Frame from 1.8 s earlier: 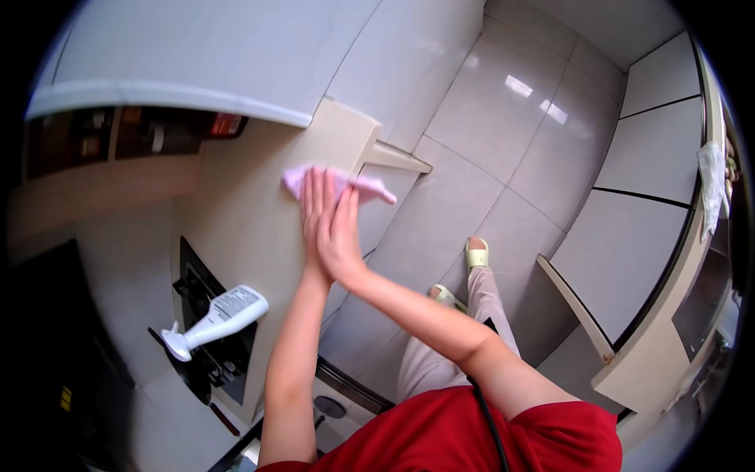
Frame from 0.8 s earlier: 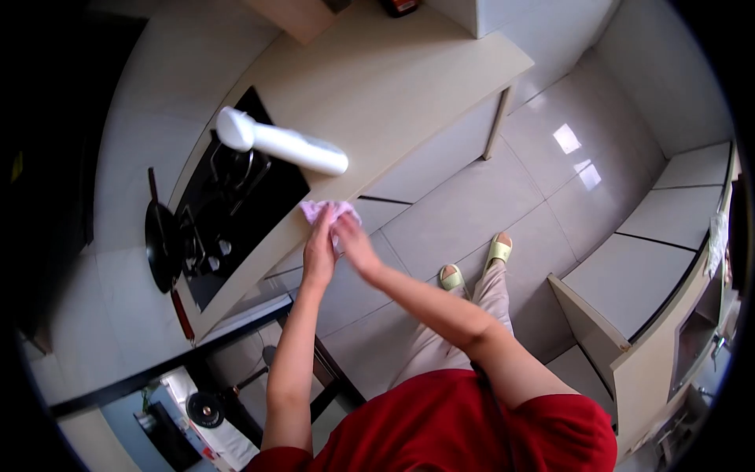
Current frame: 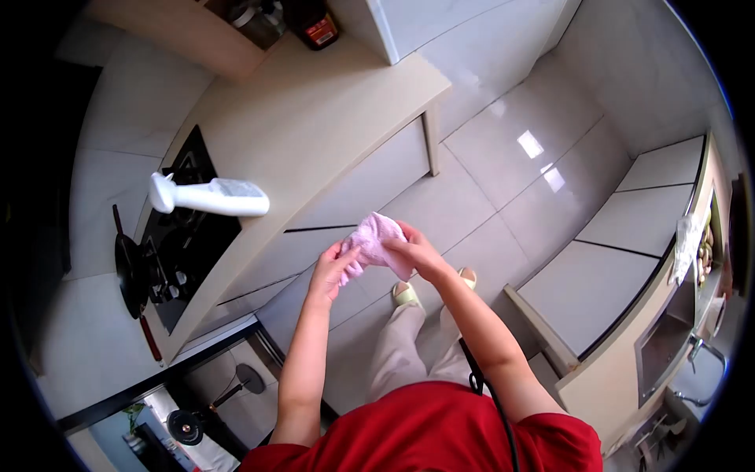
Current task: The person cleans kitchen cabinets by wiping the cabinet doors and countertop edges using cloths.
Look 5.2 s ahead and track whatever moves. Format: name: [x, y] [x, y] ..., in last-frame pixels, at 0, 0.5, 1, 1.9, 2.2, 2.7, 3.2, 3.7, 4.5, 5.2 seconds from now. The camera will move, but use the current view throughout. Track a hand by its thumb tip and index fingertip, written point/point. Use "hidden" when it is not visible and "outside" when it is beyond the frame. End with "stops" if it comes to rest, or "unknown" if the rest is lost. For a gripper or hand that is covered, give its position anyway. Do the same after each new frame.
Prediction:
pink cleaning cloth: [375, 242] [431, 97] [438, 130] [427, 136] [429, 146] [429, 126] [435, 159] [425, 143] [435, 158] [431, 157]
left hand: [358, 246]/[359, 238] [432, 127]/[431, 117] [431, 157]/[434, 148] [432, 160]/[430, 151] [436, 168]/[431, 156] [432, 153]/[429, 142] [436, 174]/[435, 165] [435, 164]/[433, 155] [437, 176]/[437, 165] [439, 160]/[433, 149]
right hand: [384, 241]/[380, 226] [438, 116]/[441, 100] [436, 148]/[437, 143] [433, 153]/[434, 149] [435, 159]/[436, 155] [436, 146]/[439, 143] [438, 167]/[439, 163] [437, 158]/[440, 154] [440, 168]/[438, 165] [440, 162]/[440, 158]

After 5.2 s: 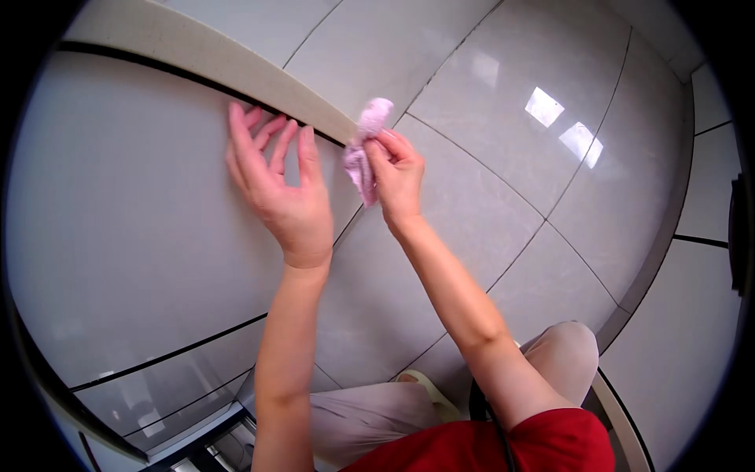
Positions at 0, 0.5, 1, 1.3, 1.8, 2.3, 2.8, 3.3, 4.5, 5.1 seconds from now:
pink cleaning cloth: [365, 144] [385, 159] [380, 155] [221, 45] hidden hidden hidden hidden hidden hidden
left hand: [311, 133]/[245, 101] [279, 103]/[190, 74] [271, 112]/[187, 78] [228, 146]/[181, 96] unknown
right hand: [370, 144]/[370, 135] [388, 156]/[387, 148] [381, 154]/[379, 143] [186, 51]/[180, 27] unknown

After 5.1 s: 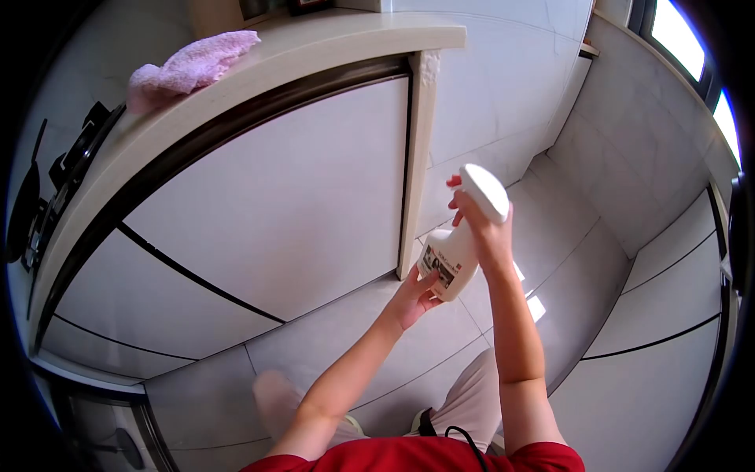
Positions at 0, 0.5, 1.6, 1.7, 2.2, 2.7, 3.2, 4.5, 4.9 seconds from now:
pink cleaning cloth: [191, 66] [191, 66] [191, 66] [191, 66] [191, 66] [191, 66] [191, 66] [437, 153] [459, 67]
white spray bottle: [458, 245] [436, 272] [431, 295] [450, 270] [446, 18] outside outside stops
left hand: [434, 269]/[436, 255] [422, 291]/[426, 282] [413, 309]/[416, 302] [425, 295]/[421, 277] [432, 78]/[402, 29] outside [196, 36]/[178, 27] [418, 181]/[429, 165] [438, 104]/[453, 83]
right hand: [460, 197]/[457, 178] [429, 235]/[429, 234] [426, 272]/[430, 257] [446, 244]/[450, 217] outside outside [240, 10]/outside [424, 174]/[433, 158] [450, 97]/[458, 81]

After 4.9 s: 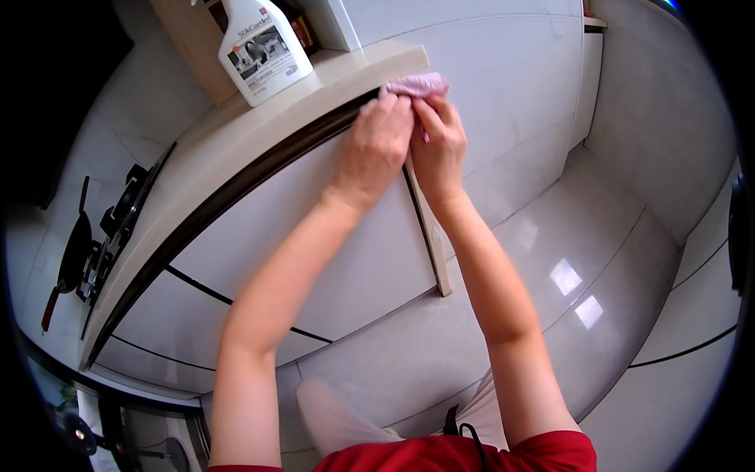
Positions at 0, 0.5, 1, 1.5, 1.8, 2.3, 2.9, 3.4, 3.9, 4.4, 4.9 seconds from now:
pink cleaning cloth: [416, 86] [440, 167] [443, 208] [415, 139] [444, 207] [428, 175] [445, 228] [452, 278] [444, 290] [438, 240] [406, 58]
left hand: [401, 132]/[410, 107] [415, 201]/[426, 181] [433, 235]/[442, 217] [409, 139]/[426, 116] [433, 228]/[444, 211] [414, 194]/[422, 174] [429, 252]/[435, 240] [441, 295]/[447, 284] [440, 298]/[445, 289] [427, 252]/[427, 238] [395, 77]/[402, 58]
right hand: [415, 121]/[416, 102] [429, 191]/[433, 174] [438, 224]/[442, 218] [415, 125]/[420, 113] [436, 215]/[441, 209] [416, 183]/[421, 166] [432, 245]/[441, 232] [446, 283]/[447, 281] [438, 294]/[438, 287] [430, 250]/[426, 244] [406, 88]/[393, 80]

